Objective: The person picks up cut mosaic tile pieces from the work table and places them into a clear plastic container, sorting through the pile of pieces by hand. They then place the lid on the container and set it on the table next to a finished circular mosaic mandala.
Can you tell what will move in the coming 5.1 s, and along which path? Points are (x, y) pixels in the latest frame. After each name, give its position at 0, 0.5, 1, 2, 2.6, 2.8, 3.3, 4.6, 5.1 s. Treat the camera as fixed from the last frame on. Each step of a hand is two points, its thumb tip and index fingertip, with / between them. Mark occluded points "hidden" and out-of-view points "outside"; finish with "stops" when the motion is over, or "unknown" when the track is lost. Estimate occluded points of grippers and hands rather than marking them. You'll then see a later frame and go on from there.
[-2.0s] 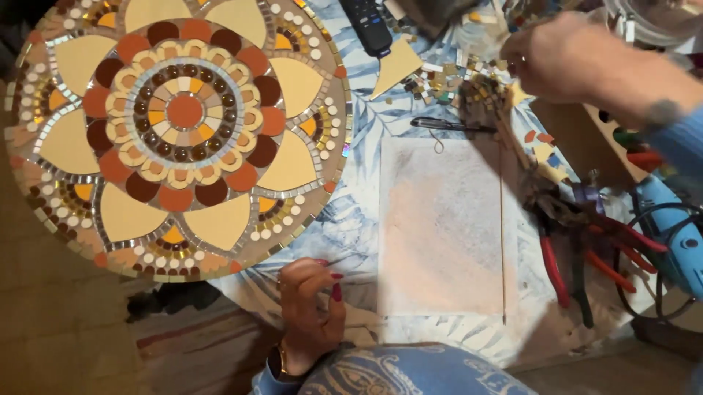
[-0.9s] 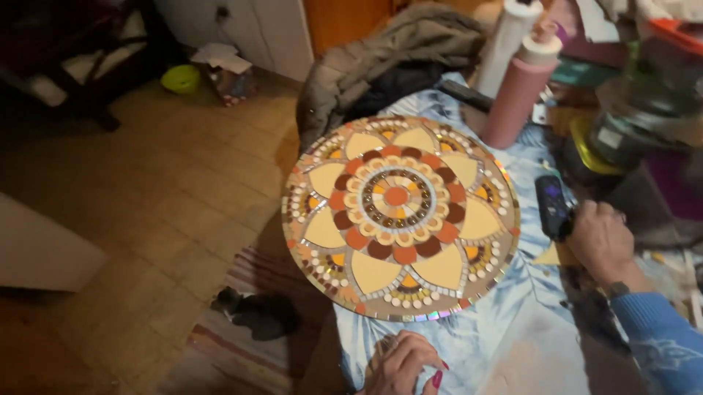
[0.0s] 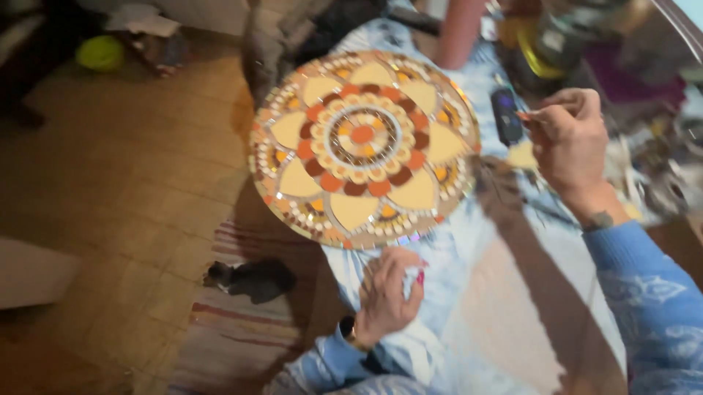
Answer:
small orange rectangular tile: (524, 115) (487, 301) (445, 340) (453, 351) (454, 355) (459, 359) (452, 337) (450, 329) (451, 330)
left hand: (419, 284)/(422, 268) (447, 318)/(468, 285) (440, 342)/(457, 328) (444, 341)/(458, 344) (450, 340)/(461, 344) (457, 345)/(463, 351) (448, 319)/(459, 330) (444, 314)/(453, 325) (446, 314)/(454, 323)
right hand: (539, 129)/(540, 126) (496, 325)/(524, 349) (456, 371)/(451, 360) (458, 365)/(469, 340) (467, 366)/(473, 341) (481, 368)/(485, 345) (597, 187)/(612, 169) (581, 195)/(572, 186) (583, 189)/(583, 190)

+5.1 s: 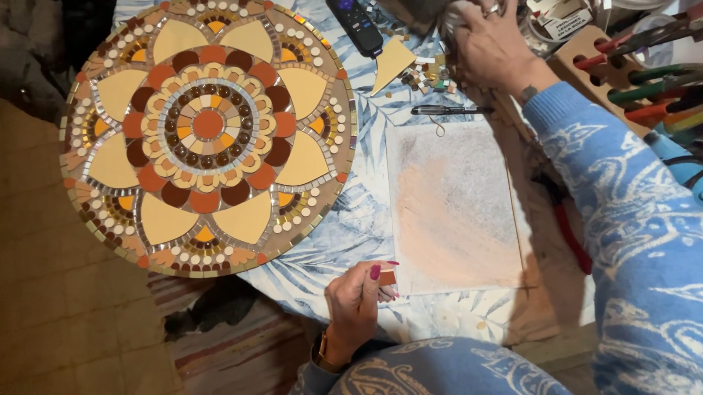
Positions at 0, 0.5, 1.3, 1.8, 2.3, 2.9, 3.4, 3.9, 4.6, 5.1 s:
small orange rectangular tile: (387, 278) (389, 275) (373, 265) hidden hidden hidden (464, 91) stops
large pale yellow pointed tile piece: (392, 61) (392, 61) (392, 61) (392, 61) (392, 61) (392, 61) (392, 61) (393, 80) (427, 55) (384, 36)
left hand: (374, 265)/(389, 265) (377, 265)/(391, 261) (373, 271)/(342, 229) (374, 272)/(356, 235) (381, 272)/(382, 248) (390, 279)/(388, 241) (380, 280)/(380, 256) (381, 285)/(376, 252) (383, 280)/(385, 265) (378, 282)/(375, 257)
right hand: (465, 40)/(466, 41) (437, 59)/(423, 67) (383, 271)/(369, 260) (445, 81)/(453, 71) (385, 41)/outside (386, 40)/outside (417, 62)/(405, 26) (416, 87)/(389, 50) (448, 75)/(454, 62) (408, 46)/(397, 35)

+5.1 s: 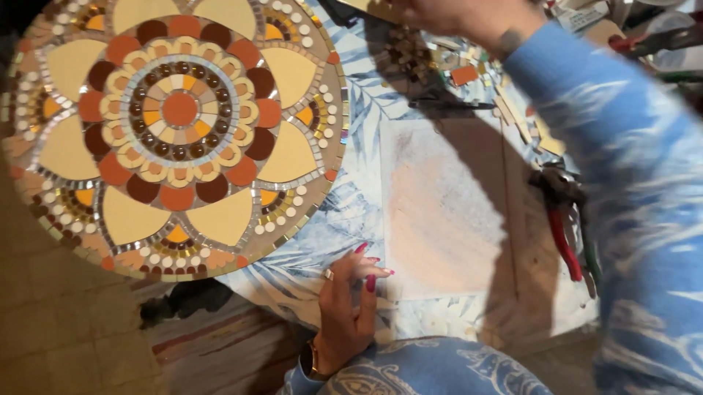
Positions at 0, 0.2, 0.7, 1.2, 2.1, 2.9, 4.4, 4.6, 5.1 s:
large pale yellow pointed tile piece: (371, 7) outside stops
left hand: (369, 282)/(365, 256) (372, 283)/(366, 253) (426, 265)/(447, 241) (491, 96)/(489, 89) (498, 76)/(483, 75) (454, 53)/(448, 36) (524, 154)/(532, 135) (521, 187)/(542, 146) (527, 198)/(544, 167)
right hand: (398, 19)/(386, 5) (477, 93)/(472, 58) (502, 249)/(506, 232) (510, 261)/(515, 252) (511, 272)/(513, 260) (510, 271)/(512, 259) (506, 272)/(510, 258) (503, 270)/(507, 258) (503, 280)/(504, 265)

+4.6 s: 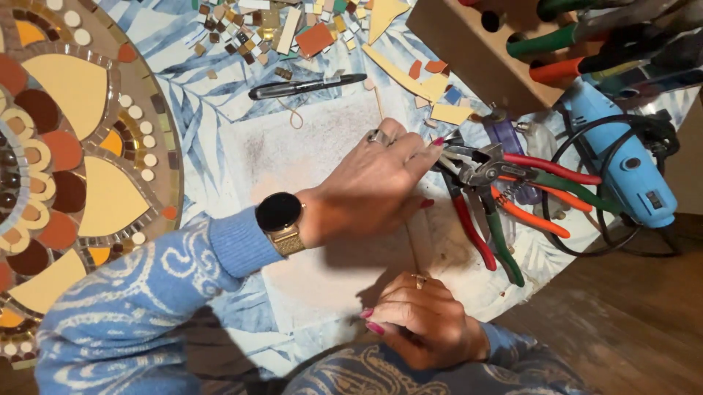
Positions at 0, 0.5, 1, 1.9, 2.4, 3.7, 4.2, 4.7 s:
left hand: (413, 202)/(437, 148) (417, 219)/(437, 178) (377, 59)/(378, 3) outside outside (292, 306)/(281, 263) (213, 344)/(220, 333) (227, 349)/(243, 332)
right hand: (377, 321)/(376, 313) (379, 330)/(372, 321) (368, 322)/(374, 322) (370, 311)/(372, 304) (377, 295)/(366, 289) (561, 384)/(553, 361) unknown

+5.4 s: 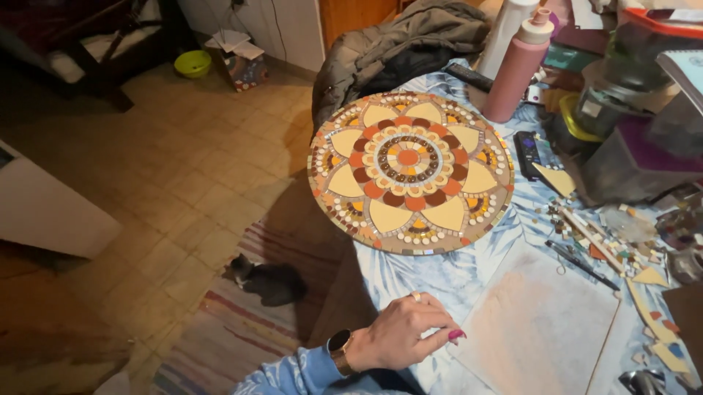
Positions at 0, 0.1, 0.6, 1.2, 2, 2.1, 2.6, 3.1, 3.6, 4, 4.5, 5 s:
open clear plastic tub of tile pieces: hidden hidden (632, 323) (483, 352) (495, 360) (495, 360) (495, 360) (495, 360) (495, 360) (495, 360) (489, 367) (482, 369)
dark blue square tile with beige back: hidden hidden (628, 304) (477, 336) outside outside outside outside outside outside (477, 386) (467, 382)
light green tile piece: hidden hidden hidden hidden (470, 341) (470, 341) (470, 341) outside outside outside hidden hidden
left hand: (451, 338)/(454, 335) (450, 342)/(453, 337) (425, 335)/(435, 320) (424, 324)/(425, 301) outside/(466, 359) outside outside outside outside outside (479, 370)/(477, 359) (463, 339)/(464, 307)

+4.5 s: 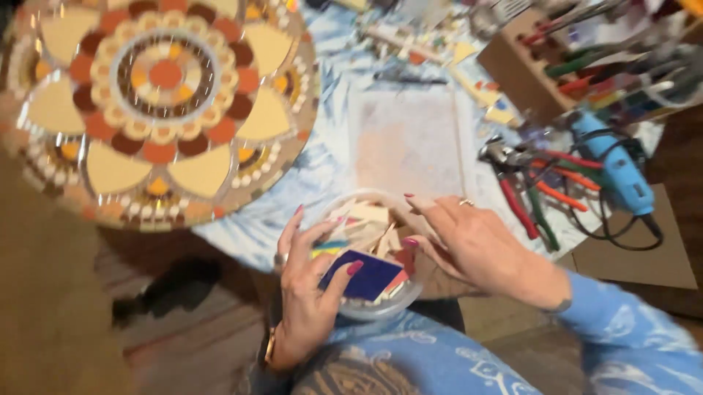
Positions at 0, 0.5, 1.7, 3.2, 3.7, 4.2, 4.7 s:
dark blue square tile with beige back: (362, 275) (359, 270) (349, 261) stops
left hand: (352, 272)/(346, 261) (330, 245)/(315, 215) (289, 262)/(286, 255) (270, 255)/(260, 234) (273, 277)/(262, 250) (279, 293)/(269, 268) (314, 302)/(297, 243)

